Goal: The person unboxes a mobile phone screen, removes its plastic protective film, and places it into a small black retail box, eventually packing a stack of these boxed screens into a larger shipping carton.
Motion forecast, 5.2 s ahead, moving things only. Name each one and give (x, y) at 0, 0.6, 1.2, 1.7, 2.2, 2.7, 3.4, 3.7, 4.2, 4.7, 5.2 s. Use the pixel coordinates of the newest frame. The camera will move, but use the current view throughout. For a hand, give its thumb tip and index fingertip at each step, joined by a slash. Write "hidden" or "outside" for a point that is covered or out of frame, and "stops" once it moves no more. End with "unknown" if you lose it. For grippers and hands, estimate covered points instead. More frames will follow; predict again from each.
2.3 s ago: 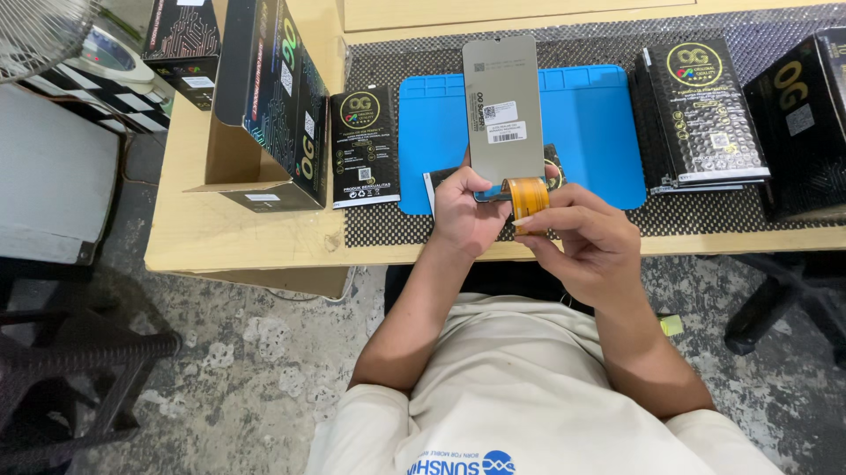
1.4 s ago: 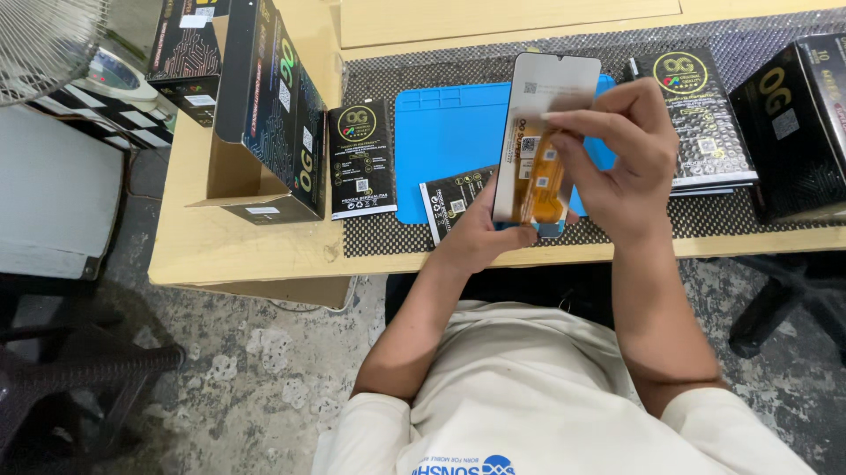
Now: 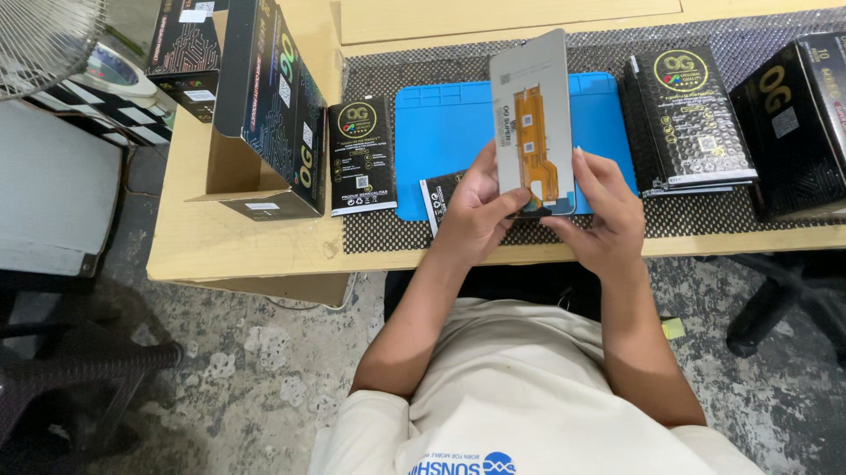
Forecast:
phone screen with orange flex cable: (533, 127) (558, 151) (538, 186) (556, 207) (572, 177) (529, 126) (554, 129) (559, 141) (542, 206) (544, 228) (538, 212)
left hand: (528, 189)/(516, 123) (536, 227)/(552, 160) (527, 257)/(558, 191) (532, 273)/(571, 205) (522, 243)/(552, 163) (517, 201)/(504, 121) (574, 223)/(584, 181) (582, 239)/(594, 213) (546, 239)/(520, 184) (517, 229)/(514, 210) (480, 178)/(472, 150)
right hand: (540, 216)/(579, 157) (556, 273)/(568, 210) (529, 278)/(548, 231) (587, 206)/(584, 131) (631, 155)/(599, 67) (538, 172)/(564, 91) (565, 159)/(560, 104) (567, 170)/(554, 99) (563, 239)/(544, 156) (562, 253)/(538, 178) (554, 234)/(542, 152)

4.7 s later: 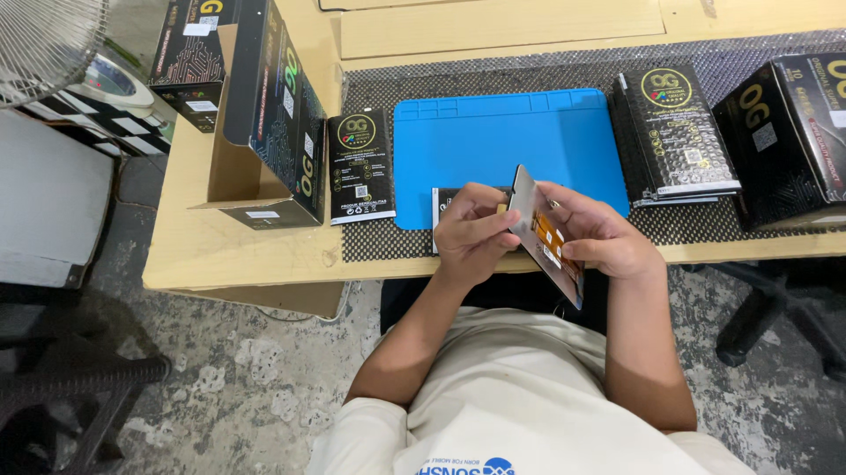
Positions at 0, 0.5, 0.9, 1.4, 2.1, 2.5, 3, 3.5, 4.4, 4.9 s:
phone screen with orange flex cable: (543, 235) (537, 219) (619, 193) (697, 159) (613, 174) (564, 191) hidden hidden hidden hidden
black OG bubble sleeve: (456, 215) (456, 215) (497, 233) (495, 244) (515, 245) (505, 242) (565, 233) (683, 122) (688, 132) (688, 132)
left hand: (518, 235)/(515, 217) (481, 186)/(473, 159) (544, 274)/(545, 202) (550, 267)/(542, 198) (573, 263)/(533, 178) (557, 255)/(518, 173) (582, 295)/(562, 152) (653, 186)/(608, 111) (682, 200)/(663, 139) (557, 186)/(539, 155)
right hand: (561, 259)/(537, 187) (553, 241)/(540, 162) (612, 227)/(639, 176) (660, 203)/(747, 152) (587, 205)/(641, 174) (580, 238)/(582, 207) (523, 333)/(560, 225) (695, 203)/(705, 173) (717, 185)/(740, 164) (641, 253)/(632, 231)

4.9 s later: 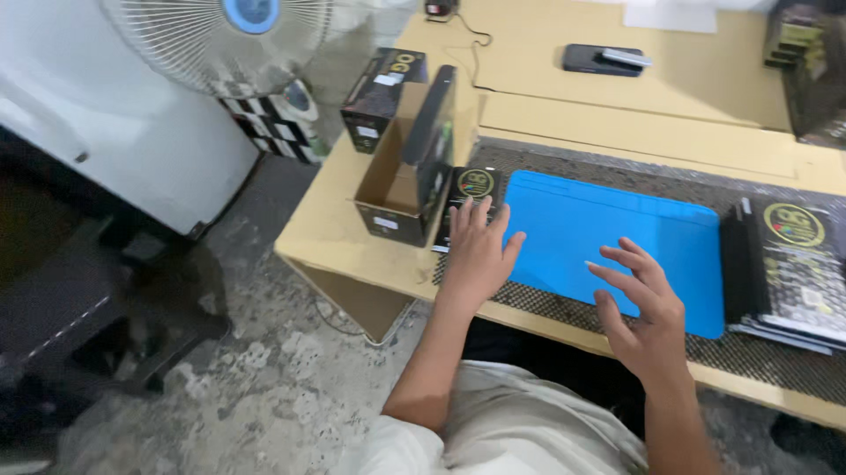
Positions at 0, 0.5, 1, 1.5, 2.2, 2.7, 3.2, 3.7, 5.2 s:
black OG bubble sleeve: (469, 205) (524, 218) (506, 233) (463, 246) (465, 257) (463, 266) (454, 259) (457, 271) (455, 271)
black phone screen: hidden hidden hidden hidden hidden hidden (595, 263) (615, 250) (466, 217)
clear printed protective film: hidden hidden hidden hidden hidden hidden (595, 263) (615, 250) (464, 217)
left hand: (524, 233)/(506, 207) (533, 259)/(545, 226) (480, 282)/(500, 229) (471, 294)/(441, 223) (449, 286)/(451, 233) (466, 292)/(453, 236) (461, 288)/(447, 234) (459, 299)/(470, 266) (475, 286)/(475, 268)
right hand: (602, 290)/(590, 270) (570, 266)/(585, 226) (553, 228)/(610, 182) (534, 232)/(537, 220) (539, 243)/(538, 239) (510, 264)/(503, 258) (650, 272)/(640, 260) (686, 260)/(682, 264) (484, 147)/(483, 148)

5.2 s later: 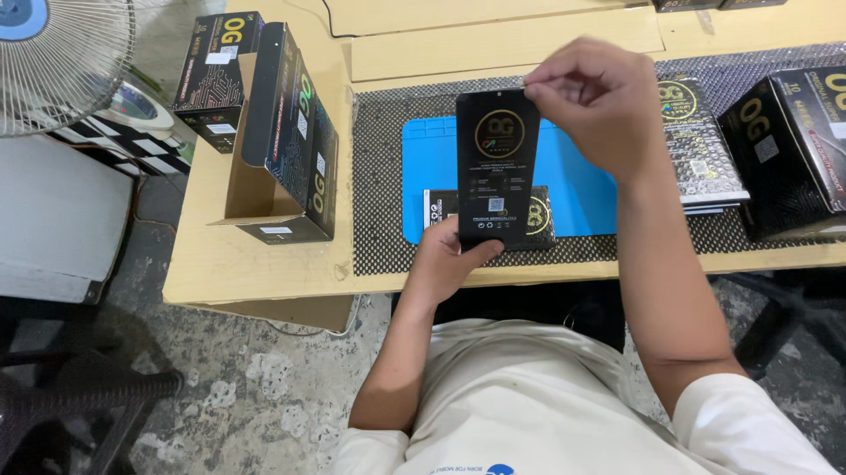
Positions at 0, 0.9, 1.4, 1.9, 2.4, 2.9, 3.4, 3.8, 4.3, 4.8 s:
black phone screen: (497, 169) (483, 156) (518, 169) (532, 188) stops
clear printed protective film: (497, 166) (496, 286) (552, 225) (543, 204) (544, 228) (540, 231) (538, 236) (539, 244) stops
left hand: (501, 244)/(502, 224) (499, 244)/(488, 226) (479, 244)/(486, 225) (490, 253)/(488, 220) (469, 232)/(458, 201) (470, 222)/(457, 194) (466, 219)/(455, 193) (465, 220)/(453, 194) stops
right hand: (530, 85)/(530, 84) (529, 353)/(530, 350) (644, 194)/(642, 197) (635, 206)/(637, 208) (626, 227)/(634, 227) (620, 232)/(623, 232) (617, 239)/(620, 239) (617, 245)/(619, 246) (617, 248)/(617, 249) (618, 253)/(618, 254)

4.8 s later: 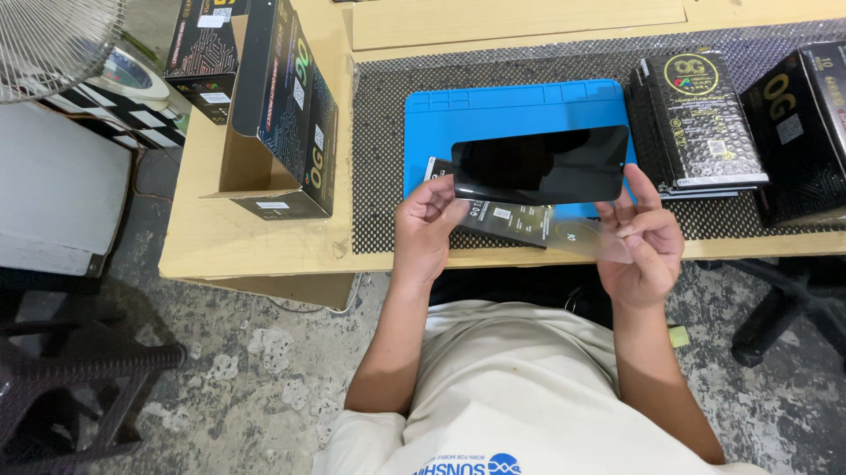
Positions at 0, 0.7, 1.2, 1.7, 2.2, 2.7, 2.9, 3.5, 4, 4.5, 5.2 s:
black phone screen: (539, 166) (540, 168) (531, 169) (527, 187) (518, 205) (518, 210) (517, 212) (524, 208) (527, 210) (528, 212) (545, 209)
clear printed protective film: (545, 228) (544, 228) (538, 224) (530, 188) (519, 205) (521, 212) (518, 212) (527, 197) (528, 183) (530, 189) (550, 201)
left hand: (468, 202)/(458, 179) (469, 201)/(460, 176) (474, 206)/(466, 170) (457, 198)/(465, 187) (432, 192)/(436, 200) (436, 192)/(441, 202) (442, 189)/(448, 197) (451, 190)/(440, 213) (452, 189)/(429, 222) (448, 190)/(432, 221) (464, 200)/(434, 226)
right hand: (629, 237)/(629, 238) (628, 239)/(627, 238) (625, 224)/(629, 224) (632, 214)/(635, 201) (610, 223)/(617, 218) (614, 231)/(614, 226) (601, 241)/(606, 234) (612, 184)/(613, 183) (623, 169)/(624, 169) (627, 182)/(630, 179) (659, 184)/(657, 191)

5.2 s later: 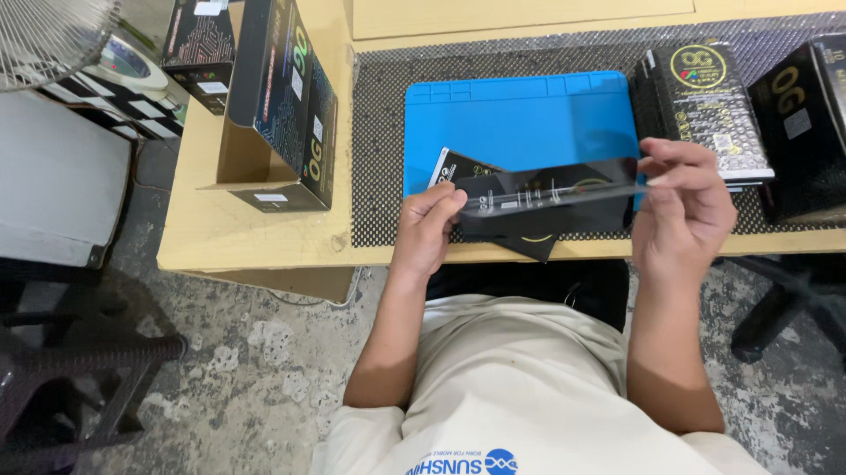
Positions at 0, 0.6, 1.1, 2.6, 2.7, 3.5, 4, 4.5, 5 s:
black phone screen: (545, 203) (554, 224) (541, 216) (501, 122) (502, 122) (526, 121) (540, 125) (530, 125) (547, 130)
clear printed protective film: (550, 195) (557, 225) (541, 216) (501, 122) (502, 122) (526, 121) (540, 125) (530, 125) (547, 130)
left hand: (463, 193)/(432, 219) (470, 195)/(443, 225) (465, 191)/(433, 221) (467, 194)/(453, 171) (468, 196)/(453, 174) (507, 200)/(488, 182) (504, 201)/(494, 182) (497, 196)/(491, 182) (505, 202)/(498, 187)
right hand: (660, 178)/(658, 186) (671, 253)/(659, 254) (685, 244)/(678, 256) (510, 215)/(503, 183) (491, 217)/(489, 180) (527, 195)/(523, 184) (544, 184)/(532, 172) (515, 200)/(530, 151) (535, 189)/(535, 168)

